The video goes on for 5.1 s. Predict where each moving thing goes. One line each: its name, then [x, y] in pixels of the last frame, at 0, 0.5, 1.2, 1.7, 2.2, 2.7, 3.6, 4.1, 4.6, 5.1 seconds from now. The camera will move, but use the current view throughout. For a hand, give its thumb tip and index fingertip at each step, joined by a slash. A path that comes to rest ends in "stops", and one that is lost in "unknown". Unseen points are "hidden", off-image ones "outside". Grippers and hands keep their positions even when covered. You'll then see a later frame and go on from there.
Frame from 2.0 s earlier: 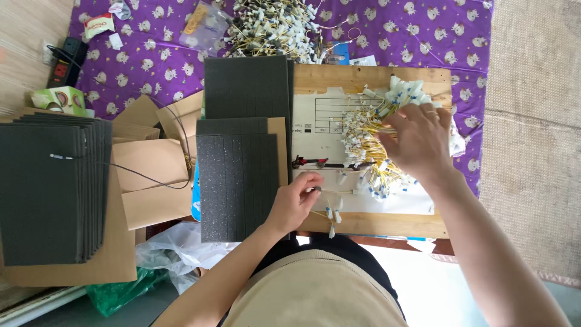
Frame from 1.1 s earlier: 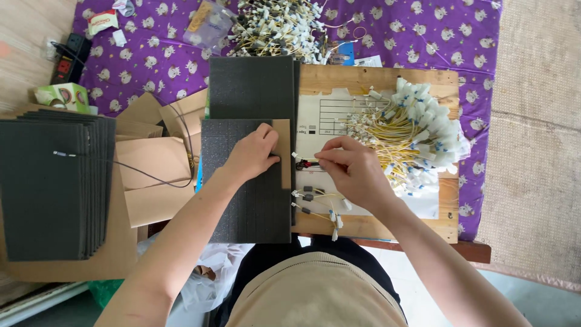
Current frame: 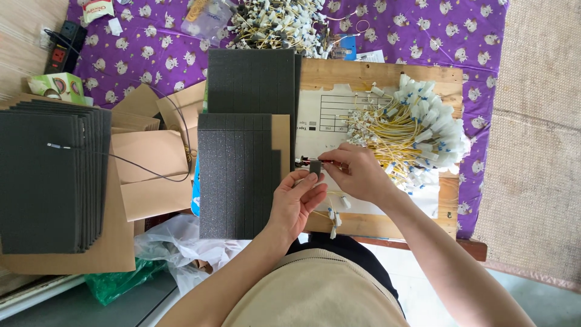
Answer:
yellow wire with white connectors: [322, 162] [323, 162] [326, 158] [332, 174] [338, 176] [335, 196] [315, 184] stops
small gray foam piece: [315, 167] [317, 168] [319, 164] [326, 182] [330, 175] [329, 195] [309, 177] stops
yellow wire with white connectors: hidden hidden hidden hidden hidden hidden [385, 131] [315, 163] [317, 160] [320, 158]
small gray foam piece: [276, 158] [276, 158] [276, 158] [276, 158] [276, 158] [276, 158] [276, 158] [274, 155] [315, 168] [315, 166]
left hand: [315, 176]/[310, 174] [317, 175]/[310, 175] [309, 176]/[327, 178] [325, 188]/[328, 170] [317, 172]/[325, 145] [342, 203]/[342, 187] [277, 170]/[280, 154] [276, 165]/[267, 155] [316, 174]/[312, 171] [314, 161]/[311, 169]
right hand: [327, 166]/[320, 159] [328, 165]/[319, 159] [332, 158]/[329, 156] [341, 179]/[339, 179] [344, 182]/[341, 182] [342, 195]/[339, 204] [378, 133]/[380, 131] [319, 163]/[323, 162] [326, 162]/[321, 159] [325, 163]/[320, 160]

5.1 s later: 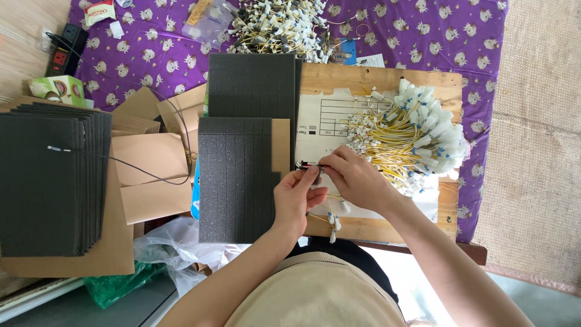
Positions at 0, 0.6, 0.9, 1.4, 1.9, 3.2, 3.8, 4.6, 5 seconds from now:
yellow wire with white connectors: [321, 165] [331, 173] [333, 180] [337, 188] [326, 198] [323, 199] [323, 199] hidden hidden
small gray foam piece: [317, 173] [323, 171] [325, 186] [329, 187] [308, 197] [308, 197] [308, 197] hidden hidden
yellow wire with white connectors: hidden hidden hidden hidden hidden [399, 143] [320, 171] [322, 171] [326, 171]
small gray foam piece: hidden [269, 130] [269, 130] [269, 130] [269, 130] [269, 130] [264, 134] [316, 180] [321, 177]
left hand: [316, 168]/[313, 175] [297, 155]/[323, 165] [324, 191]/[323, 171] [319, 185]/[319, 154] [320, 196]/[320, 187] [264, 140]/[276, 122] [264, 142]/[258, 129] [321, 185]/[318, 183] [325, 179]/[320, 181]
right hand: [326, 169]/[321, 166] [334, 178]/[336, 181] [339, 180]/[338, 184] [341, 186]/[341, 189] [380, 158]/[375, 163] [388, 143]/[389, 144] [332, 176]/[330, 173] stops

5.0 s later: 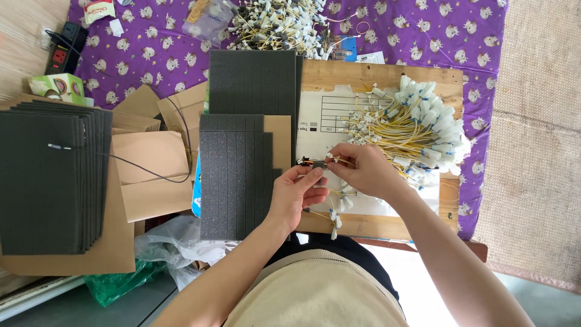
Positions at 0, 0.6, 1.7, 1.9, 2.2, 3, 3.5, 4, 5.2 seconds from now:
yellow wire with white connectors: [323, 162] [326, 160] [335, 169] [332, 171] [334, 173] [328, 189] [322, 189] [317, 189] hidden
small gray foam piece: [318, 166] [319, 166] [328, 169] [322, 172] [325, 171] [308, 187] [305, 188] [305, 188] hidden
yellow wire with white connectors: hidden hidden hidden hidden hidden [386, 135] [315, 149] [309, 161] [315, 162]
small gray foam piece: [260, 123] [260, 123] [260, 123] [260, 123] [260, 123] [260, 123] [260, 123] [260, 123] [248, 127]
left hand: [323, 169]/[318, 172] [327, 183]/[329, 200] [325, 178]/[325, 159] [327, 181]/[328, 169] [312, 164]/[326, 154] [318, 189]/[320, 180] [277, 167]/[281, 167] [296, 163]/[300, 159] [253, 139]/[240, 124]
right hand: [332, 169]/[329, 163] [333, 163]/[332, 159] [345, 172]/[341, 171] [339, 173]/[334, 169] [343, 179]/[339, 176] [383, 141]/[374, 127] [316, 166]/[311, 152] [311, 167]/[305, 155] [326, 164]/[310, 153]

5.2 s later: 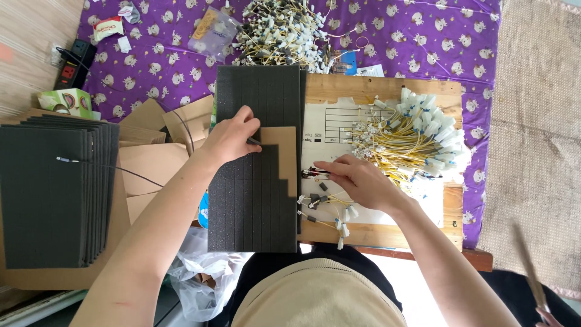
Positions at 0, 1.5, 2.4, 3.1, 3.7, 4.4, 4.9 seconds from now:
yellow wire with white connectors: [322, 173] [329, 175] [329, 174] [331, 175] [333, 175] [350, 173] [353, 186]
small gray foam piece: [255, 139] [323, 179] [326, 182] [326, 179] [325, 179] [344, 175] [352, 192]
left hand: [260, 151]/[248, 136] [325, 181]/[318, 187] [330, 181]/[322, 190] [329, 180]/[320, 188] [327, 173]/[326, 196] [322, 165]/[348, 169] [351, 199]/[346, 174]
right hand: [333, 175]/[317, 164] [333, 176]/[325, 174] [333, 176]/[325, 171] [334, 177]/[326, 172] [338, 180]/[330, 169] [353, 183]/[355, 182] [356, 184]/[356, 184]

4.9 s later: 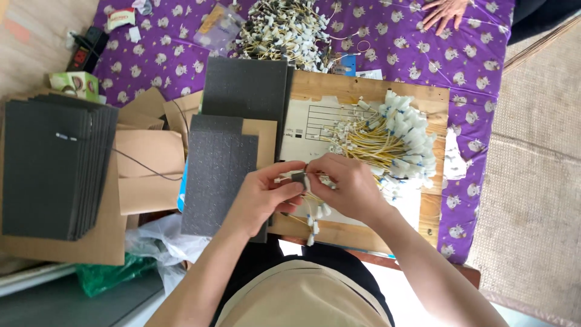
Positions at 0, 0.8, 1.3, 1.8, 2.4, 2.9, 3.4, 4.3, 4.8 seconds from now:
yellow wire with white connectors: [306, 176] [286, 178] [285, 194] [300, 193] hidden hidden hidden hidden hidden
small gray foam piece: [298, 180] [277, 176] [276, 192] [282, 190] hidden hidden hidden hidden hidden
yellow wire with white connectors: hidden hidden hidden hidden [328, 146] [294, 165] [298, 165] [297, 166] [296, 161]
small gray foam piece: [238, 126] [238, 126] [238, 126] [238, 126] [238, 126] [227, 126] [269, 165] [290, 170] [291, 163]
left hand: [303, 189]/[303, 165] [274, 192]/[281, 150] [280, 200]/[284, 183] [281, 188]/[290, 186] [235, 135]/[239, 121] [232, 135]/[220, 124] [271, 178]/[262, 176] [295, 168]/[285, 182] [270, 164]/[297, 171]
right hand: [308, 174]/[306, 174] [289, 179]/[287, 181] [290, 195]/[288, 198] [337, 147]/[336, 143] [319, 143]/[309, 138] [289, 162]/[285, 159] [296, 170]/[291, 155] [299, 169]/[293, 161] [302, 160]/[299, 162]

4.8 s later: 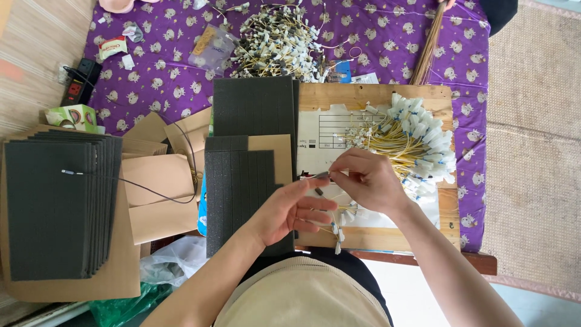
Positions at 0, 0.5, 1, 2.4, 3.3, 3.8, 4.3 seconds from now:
yellow wire with white connectors: [328, 174] [336, 185] [341, 192] hidden hidden hidden hidden
small gray foam piece: [322, 176] [331, 189] [334, 191] hidden hidden hidden hidden
yellow wire with white connectors: hidden hidden hidden [377, 166] [315, 178] [322, 178] [323, 177]
small gray foam piece: [243, 144] [243, 144] [243, 144] hidden [237, 146] [303, 187] [318, 183]
left hand: [307, 180]/[328, 183] [332, 200]/[326, 175] [322, 190]/[324, 169] [251, 159]/[254, 148] [246, 159]/[231, 147] [308, 204]/[303, 194] [320, 192]/[314, 189]
right hand: [334, 173]/[332, 175] [344, 186]/[340, 185] [346, 195]/[345, 197] [366, 169]/[367, 170] [323, 181]/[321, 180] [330, 181]/[325, 178] [330, 181]/[323, 178]

